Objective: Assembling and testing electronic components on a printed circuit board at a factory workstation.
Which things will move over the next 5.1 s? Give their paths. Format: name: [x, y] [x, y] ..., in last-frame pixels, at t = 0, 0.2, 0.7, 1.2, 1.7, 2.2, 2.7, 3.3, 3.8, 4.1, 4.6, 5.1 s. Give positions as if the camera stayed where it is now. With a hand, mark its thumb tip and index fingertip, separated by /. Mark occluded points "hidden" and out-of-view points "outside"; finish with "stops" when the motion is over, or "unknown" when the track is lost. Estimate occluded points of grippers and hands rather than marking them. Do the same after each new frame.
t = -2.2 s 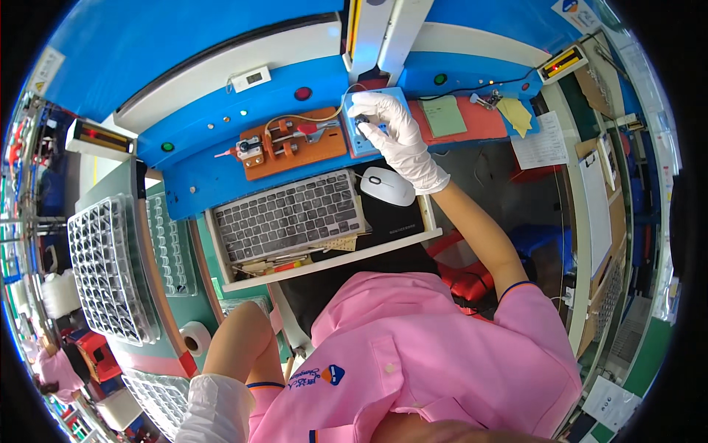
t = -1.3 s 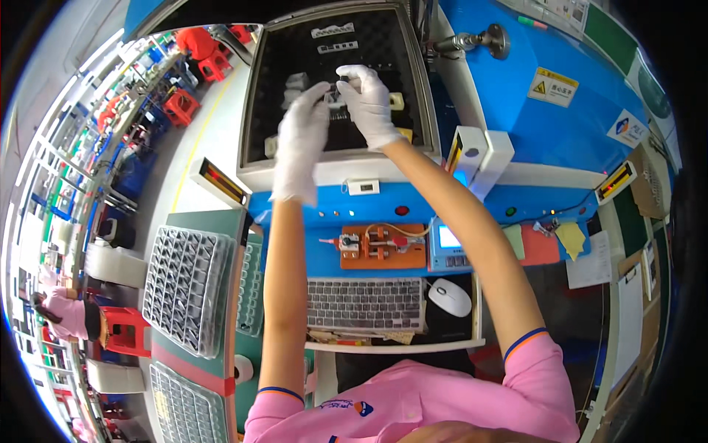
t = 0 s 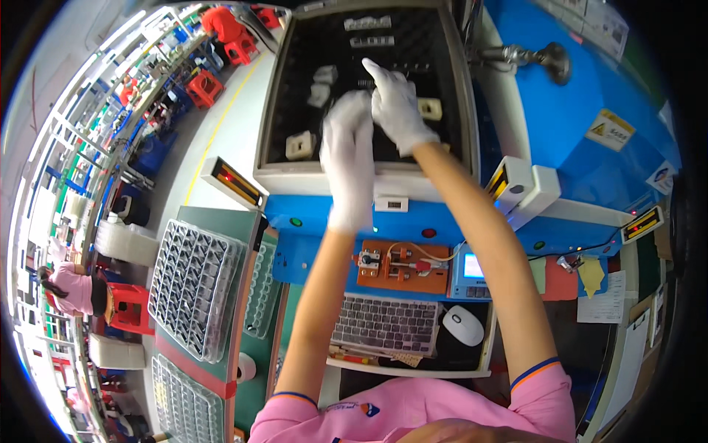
small black earbud: [335, 196] [332, 208] [248, 250] [178, 286] hidden hidden hidden hidden hidden hidden hidden hidden
small black earbud: hidden hidden hidden hidden hidden hidden hidden outside [198, 403] [292, 329] [371, 255] [372, 265]
small black earbud: [370, 259] [370, 259] [370, 259] [370, 259] [370, 259] [370, 259] [370, 259] [370, 259] [391, 264] [405, 267] [431, 272] [442, 273]
red-handled toggle clamp lever: [423, 266] [423, 266] [423, 266] [423, 266] hidden hidden hidden hidden hidden hidden [434, 279] [449, 272]
left hand: [364, 120]/[361, 106] [337, 213]/[337, 201] [324, 219]/[326, 209] [187, 290]/[181, 282] [200, 311]/[195, 312] [163, 356]/[160, 349] outside outside [192, 395]/[196, 380] [297, 328]/[304, 309] [376, 258]/[371, 247] [374, 260]/[377, 251]
right hand: [374, 88]/[366, 64] [395, 204]/[392, 189] [421, 223]/[426, 213] [409, 275]/[384, 254] [405, 269]/[388, 237] [415, 264]/[412, 225] [413, 260]/[393, 248] [437, 233]/[424, 227] [365, 267]/[347, 262] [365, 262]/[352, 256] [435, 273]/[425, 265] [447, 277]/[438, 270]

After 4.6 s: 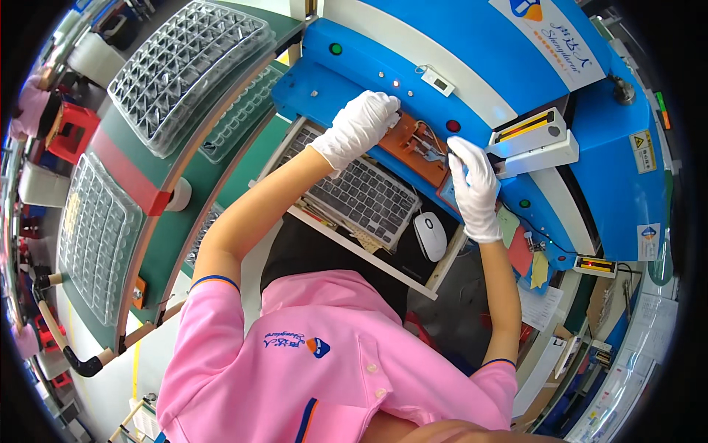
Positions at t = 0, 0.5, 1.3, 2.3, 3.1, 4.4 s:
small black earbud: [450, 153] [453, 164] [447, 150] [584, 154] [584, 150] hidden
red-handled toggle clamp lever: [454, 158] [463, 164] [452, 158] [434, 145] stops
left hand: [395, 120]/[395, 108] [393, 119]/[400, 114] [371, 122]/[390, 106] [572, 158]/[570, 148] [512, 220]/[524, 214] [310, 90]/[318, 73]
right hand: [452, 157]/[451, 142] [455, 170]/[454, 157] [444, 153]/[446, 140] [584, 155]/[588, 151] [582, 161]/[586, 146] [449, 173]/[452, 140]

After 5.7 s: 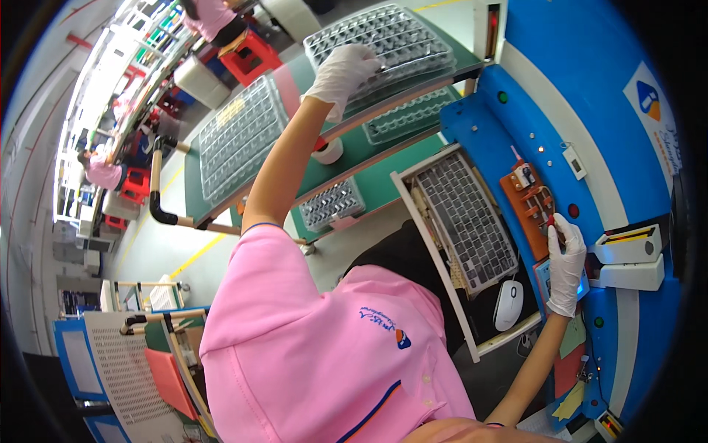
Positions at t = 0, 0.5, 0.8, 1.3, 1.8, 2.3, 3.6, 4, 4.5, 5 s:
clear plastic compartment tray: [240, 136] [240, 136] [240, 136] [251, 174] [312, 239] [287, 179] [309, 169] stops
small black earbud: [523, 174] [523, 174] [523, 174] [523, 174] [523, 174] [523, 174] [523, 174] [546, 191] [589, 139] [613, 100]
red-handled toggle clamp lever: [551, 220] [551, 220] [551, 220] [551, 220] [551, 220] [551, 220] [544, 223] [556, 236] [570, 253] [570, 253]
left hand: [380, 66]/[371, 70] [381, 66]/[371, 62] [347, 84]/[338, 75] [271, 226]/[268, 209] [338, 277]/[342, 269] [295, 189]/[293, 184] [430, 182]/[473, 175] [502, 135]/[537, 123] [606, 94]/[615, 90] [610, 65]/[612, 54]

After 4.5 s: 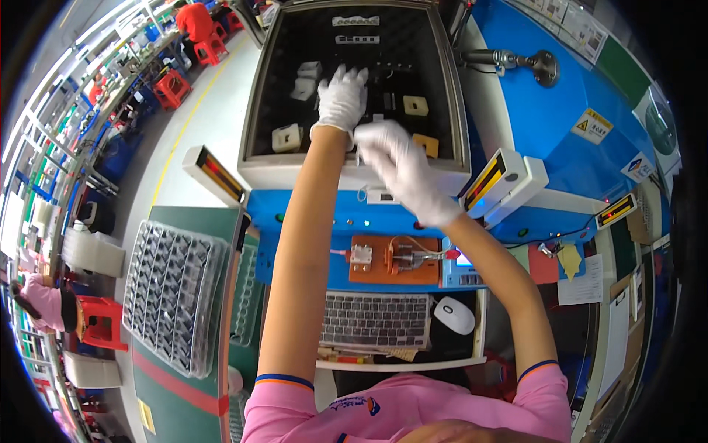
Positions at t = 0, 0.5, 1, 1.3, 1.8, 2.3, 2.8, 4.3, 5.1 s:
small black earbud: hidden [337, 63] [357, 316] [334, 356] [370, 312] [373, 325] hidden hidden hidden
small black earbud: [379, 150] [366, 84] [359, 82] [356, 85] [360, 85] [355, 83] [363, 93] stops
left hand: [356, 87]/[360, 74] [341, 61]/[334, 48] [360, 324]/[357, 311] [337, 362]/[327, 352] [370, 322]/[364, 304] [374, 330]/[372, 312] [375, 280]/[376, 263] [200, 278]/[191, 288] [194, 284]/[190, 285]
right hand: [362, 157]/[355, 138] [362, 88]/[360, 83] [361, 86]/[361, 88] [357, 85]/[355, 93] [364, 89]/[361, 86] [360, 92]/[358, 89] [380, 94]/[374, 70] [437, 240]/[446, 243] [527, 124]/[537, 107]

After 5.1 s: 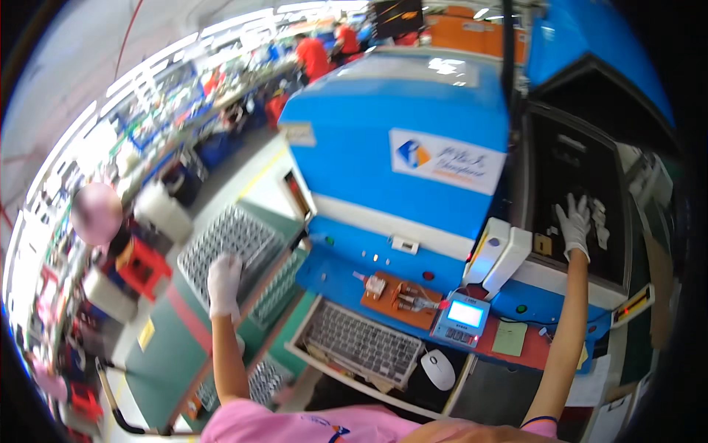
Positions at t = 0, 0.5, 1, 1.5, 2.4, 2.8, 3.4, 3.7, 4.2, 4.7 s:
small black earbud: hidden [588, 215] [397, 349] [326, 304] [248, 244] hidden hidden hidden hidden hidden
left hand: [239, 258]/[236, 258] [222, 250]/[217, 237] [397, 337]/[414, 344] [274, 265]/[288, 274] [250, 245]/[244, 244] [300, 157]/[300, 149] [414, 154]/[411, 153] [404, 195]/[404, 178] [383, 279]/[380, 275] [387, 280]/[390, 272]
right hand: [562, 211]/[576, 194] [592, 209]/[593, 201] [394, 369]/[393, 357] [392, 387]/[391, 361] [367, 389]/[372, 358] [367, 388]/[381, 354] [386, 360]/[384, 342] [432, 309]/[434, 286] [435, 301]/[438, 281] [438, 300]/[441, 282]

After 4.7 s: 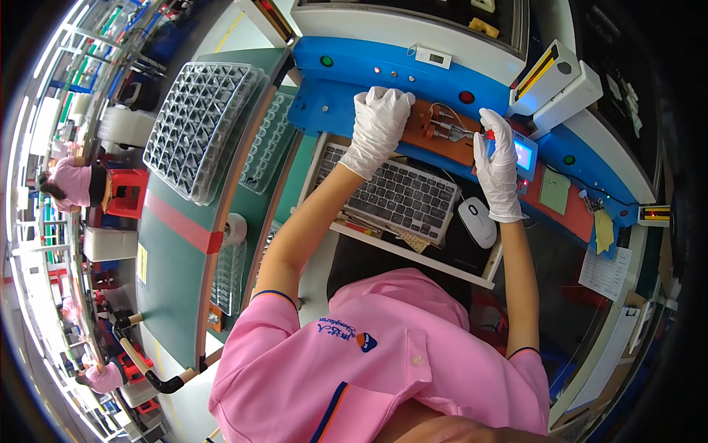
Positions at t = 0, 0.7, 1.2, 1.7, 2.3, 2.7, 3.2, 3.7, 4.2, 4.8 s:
small black earbud: outside outside outside outside [405, 46] [393, 103] outside outside outside hidden
red-handled toggle clamp lever: [489, 135] [453, 130] [495, 134] stops
left hand: [409, 108]/[413, 97] [401, 131]/[417, 100] [218, 121]/[226, 98] [217, 127]/[229, 97] [320, 9]/outside outside outside outside [389, 67]/[381, 65] [379, 88]/[378, 80]
right hand: [478, 133]/[483, 110] [445, 129]/[448, 94] [436, 128]/[435, 91] [438, 125]/[437, 94] [412, 111]/[399, 99] [402, 111]/[393, 103] outside outside [474, 104]/[472, 92] [474, 118]/[474, 103]

